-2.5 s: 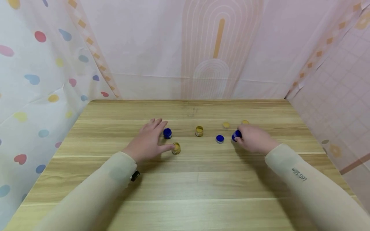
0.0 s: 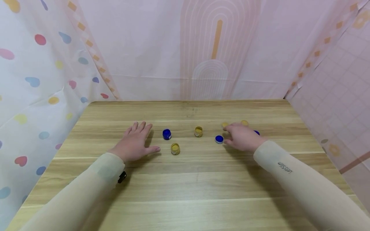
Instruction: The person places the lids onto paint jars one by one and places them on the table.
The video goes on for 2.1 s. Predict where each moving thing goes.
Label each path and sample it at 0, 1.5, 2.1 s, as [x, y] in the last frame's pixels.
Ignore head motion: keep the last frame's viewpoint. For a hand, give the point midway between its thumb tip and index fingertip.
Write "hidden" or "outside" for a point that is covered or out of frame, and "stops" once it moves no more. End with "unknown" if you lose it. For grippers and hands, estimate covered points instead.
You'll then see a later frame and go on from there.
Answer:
left hand: [148, 136] [152, 133] [161, 134]
right hand: [215, 135] [208, 140] [208, 140]

